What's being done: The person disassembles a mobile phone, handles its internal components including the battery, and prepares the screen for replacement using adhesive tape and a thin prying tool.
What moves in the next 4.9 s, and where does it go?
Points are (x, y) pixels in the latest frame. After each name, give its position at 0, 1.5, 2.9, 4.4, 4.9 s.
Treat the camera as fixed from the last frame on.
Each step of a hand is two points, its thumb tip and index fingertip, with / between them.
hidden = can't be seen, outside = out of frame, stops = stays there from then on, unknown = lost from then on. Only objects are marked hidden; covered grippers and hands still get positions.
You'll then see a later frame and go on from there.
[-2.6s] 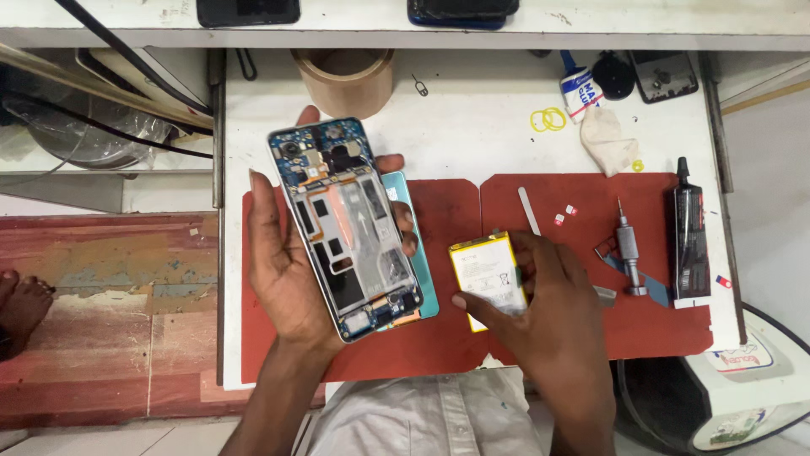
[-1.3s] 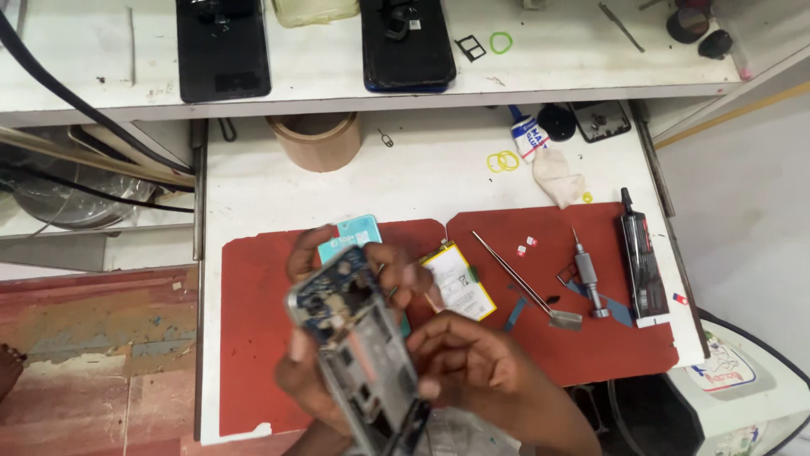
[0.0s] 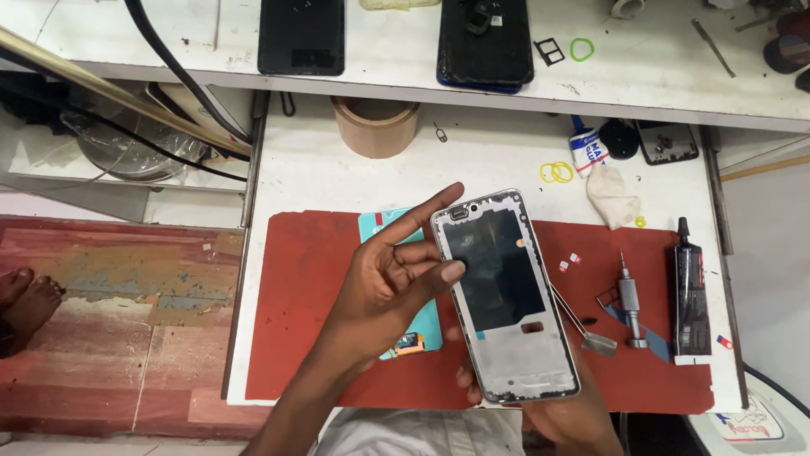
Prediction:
silver phone chassis: (505, 299) (516, 291) (508, 311) (528, 293) (515, 289)
blue protective film: (496, 267) (513, 261) (502, 279) (515, 270) (503, 267)
left hand: (466, 268)/(459, 187) (465, 276)/(480, 235) (472, 243)/(479, 236) (392, 244)/(373, 206) (368, 223)/(375, 215)
right hand: (524, 344)/(474, 317) (573, 331)/(511, 299) (551, 363)/(510, 323) (552, 276)/(554, 249) (526, 282)/(545, 255)

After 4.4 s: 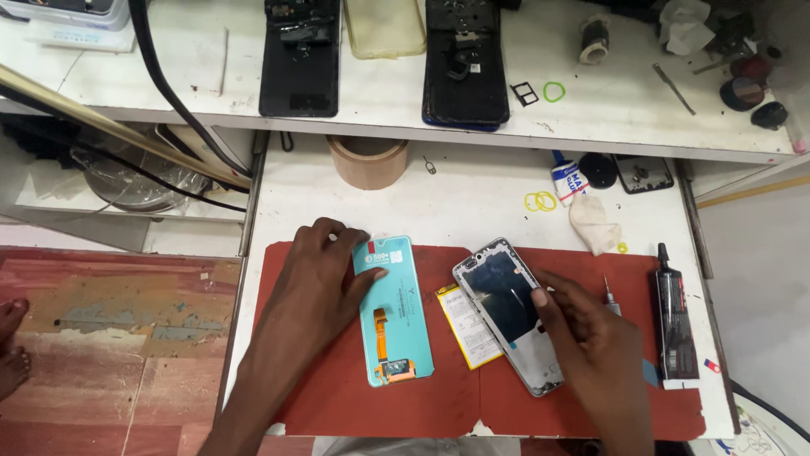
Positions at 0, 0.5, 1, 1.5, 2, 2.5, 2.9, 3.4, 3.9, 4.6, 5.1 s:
blue protective film: (502, 295) (489, 293) (489, 293) (489, 295) (490, 294) (497, 309) (521, 298) (512, 293) (520, 295) stops
left hand: (381, 273)/(362, 237) (358, 253)/(365, 245) (365, 252)/(368, 247) (334, 256)/(363, 235) (356, 234)/(374, 223) (504, 249)/(507, 247) (475, 282)/(505, 257) (491, 359)/(494, 330) (494, 369)/(496, 346) (497, 364)/(497, 349) (496, 358)/(492, 349)
right hand: (537, 300)/(539, 274) (511, 307)/(529, 280) (483, 347)/(531, 282) (484, 366)/(529, 280) (483, 362)/(533, 288) (479, 360)/(529, 286) (493, 352)/(557, 277) (534, 331)/(555, 282) (545, 334)/(565, 284) (543, 339)/(564, 291) (544, 339)/(567, 295)

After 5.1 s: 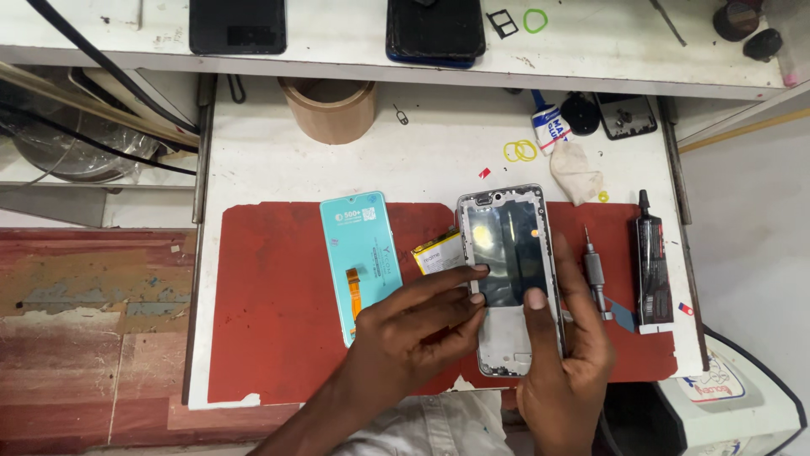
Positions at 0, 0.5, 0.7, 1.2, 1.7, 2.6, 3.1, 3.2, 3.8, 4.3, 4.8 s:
silver phone chassis: (510, 281) (513, 279) (520, 275) (449, 295) (443, 282) (454, 281) (457, 282) (457, 283) (468, 287) (460, 283) (453, 277)
metal tweezers: (522, 233) (522, 233) (522, 233) (522, 233) (526, 249) (545, 302) (537, 310) (537, 311) (584, 328) (520, 353) (507, 346)
blue protective film: (508, 253) (511, 252) (519, 247) (444, 263) (441, 250) (452, 250) (457, 252) (457, 253) (469, 257) (460, 252) (453, 248)
left hand: (480, 316)/(476, 308) (483, 310)/(478, 304) (477, 309)/(477, 292) (376, 235)/(422, 188) (376, 219)/(425, 167) (392, 223)/(441, 180) (398, 223)/(447, 179) (398, 218)/(451, 177) (410, 220)/(495, 207) (399, 217)/(495, 212) (393, 219)/(443, 173)
right hand: (530, 295)/(554, 248) (533, 292)/(561, 244) (539, 288)/(572, 241) (513, 289)/(501, 263) (538, 265)/(545, 253) (533, 313)/(553, 283) (497, 315)/(538, 273) (498, 318)/(534, 284) (551, 331)/(566, 306) (511, 387)/(516, 365) (490, 338)/(495, 312)

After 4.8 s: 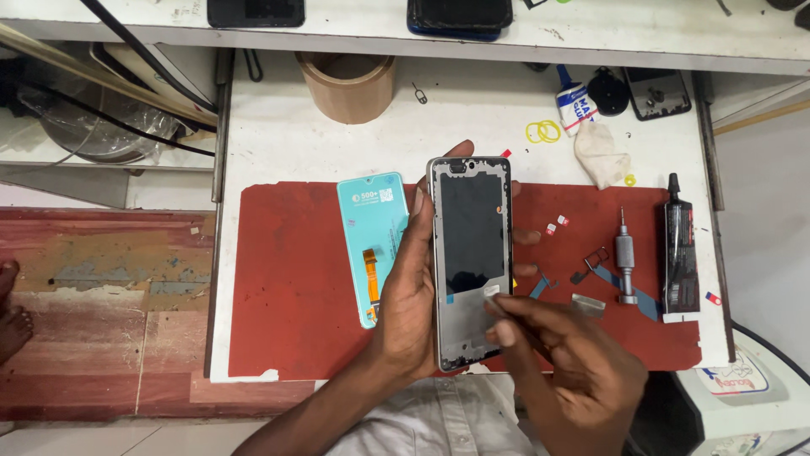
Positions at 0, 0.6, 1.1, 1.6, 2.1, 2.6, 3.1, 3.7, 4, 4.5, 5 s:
silver phone chassis: (471, 262) (468, 262) (473, 262) (468, 257) (464, 253) (460, 248) (471, 256) (471, 256) (467, 252) (462, 252) (473, 261)
metal tweezers: (528, 332) (513, 329) (508, 336) (497, 335) (478, 325) (471, 321) (479, 313) (482, 329) (477, 323) (470, 318) (478, 314)
right hand: (507, 325)/(512, 299) (485, 322)/(506, 299) (479, 331)/(489, 310) (475, 331)/(479, 310) (469, 334)/(472, 313) (466, 330)/(471, 307) (471, 321)/(476, 309) (473, 332)/(479, 317) (470, 331)/(476, 313) (466, 331)/(469, 316) (473, 320)/(480, 305)

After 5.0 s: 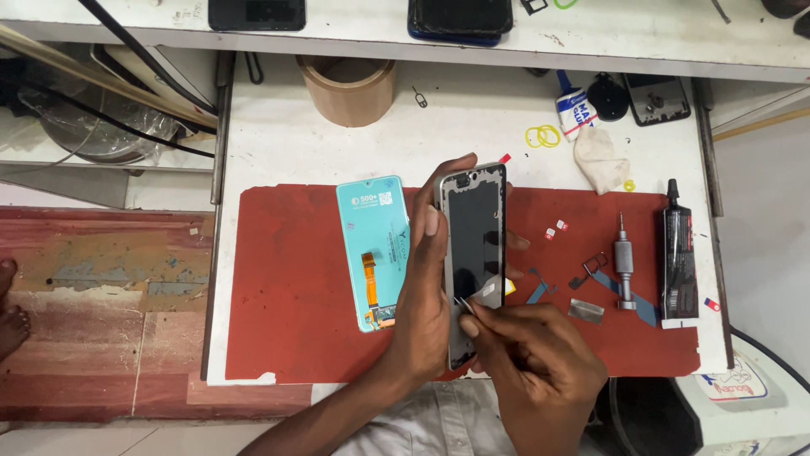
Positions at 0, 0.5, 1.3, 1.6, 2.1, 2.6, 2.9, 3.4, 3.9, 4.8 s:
silver phone chassis: (475, 263) (470, 263) (470, 265) (470, 268) (469, 275) (471, 283) (474, 288) (472, 300) (475, 315) (479, 320)
metal tweezers: (478, 317) (490, 323) (505, 310) (517, 300) (546, 294) hidden hidden hidden hidden (674, 233)
blue protective film: (475, 237) (470, 237) (472, 238) (471, 258) (472, 265) (485, 263) (494, 256) (508, 253) (530, 251) (557, 242)
left hand: (425, 213)/(466, 165) (417, 213)/(463, 163) (419, 207)/(470, 170) (415, 204)/(469, 171) (417, 205)/(475, 174) (432, 212)/(485, 189) (440, 219)/(497, 207) (445, 236)/(495, 209) (455, 248)/(507, 227) (453, 258)/(518, 273)
right hand: (474, 322)/(481, 307) (461, 312)/(476, 295) (468, 289)/(479, 282) (479, 279)/(488, 276) (493, 259)/(506, 255) (511, 244)/(522, 241) (523, 230)/(539, 225) (552, 215)/(567, 222) (582, 206)/(597, 215) (624, 191)/(632, 207)

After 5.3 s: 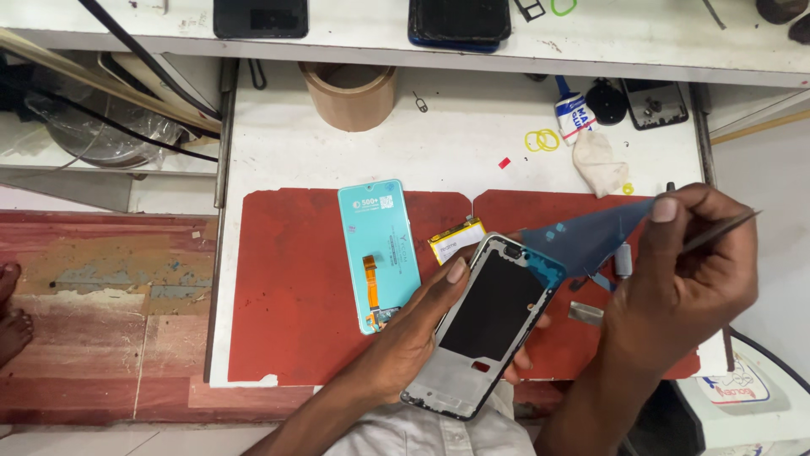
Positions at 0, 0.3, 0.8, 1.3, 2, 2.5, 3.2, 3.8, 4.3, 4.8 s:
silver phone chassis: (481, 326) (466, 331) (450, 319) (446, 313) (436, 302) (473, 272) (562, 227) (556, 226) (539, 245) (541, 247)
metal tweezers: (714, 232) (757, 247) outside (742, 199) (665, 232) (660, 264) stops
blue protective film: (582, 237) (786, 184) (770, 195) (637, 175) stops
left hand: (457, 261)/(517, 259) (436, 260)/(511, 273) (414, 254)/(490, 266) (405, 253)/(486, 277) (387, 240)/(447, 213) (427, 243)/(427, 179) (390, 202)/(407, 182) (383, 204)/(372, 173) (361, 226)/(367, 200) (314, 204)/(319, 167)
right hand: (670, 190)/(668, 203) (775, 229)/(751, 247) (783, 223)/(768, 230) (723, 180)/(731, 162) (649, 232)/(673, 208) (475, 373)/(533, 231) (540, 277)/(622, 190) (529, 261)/(590, 202) (508, 275)/(561, 230) (512, 273)/(555, 233)

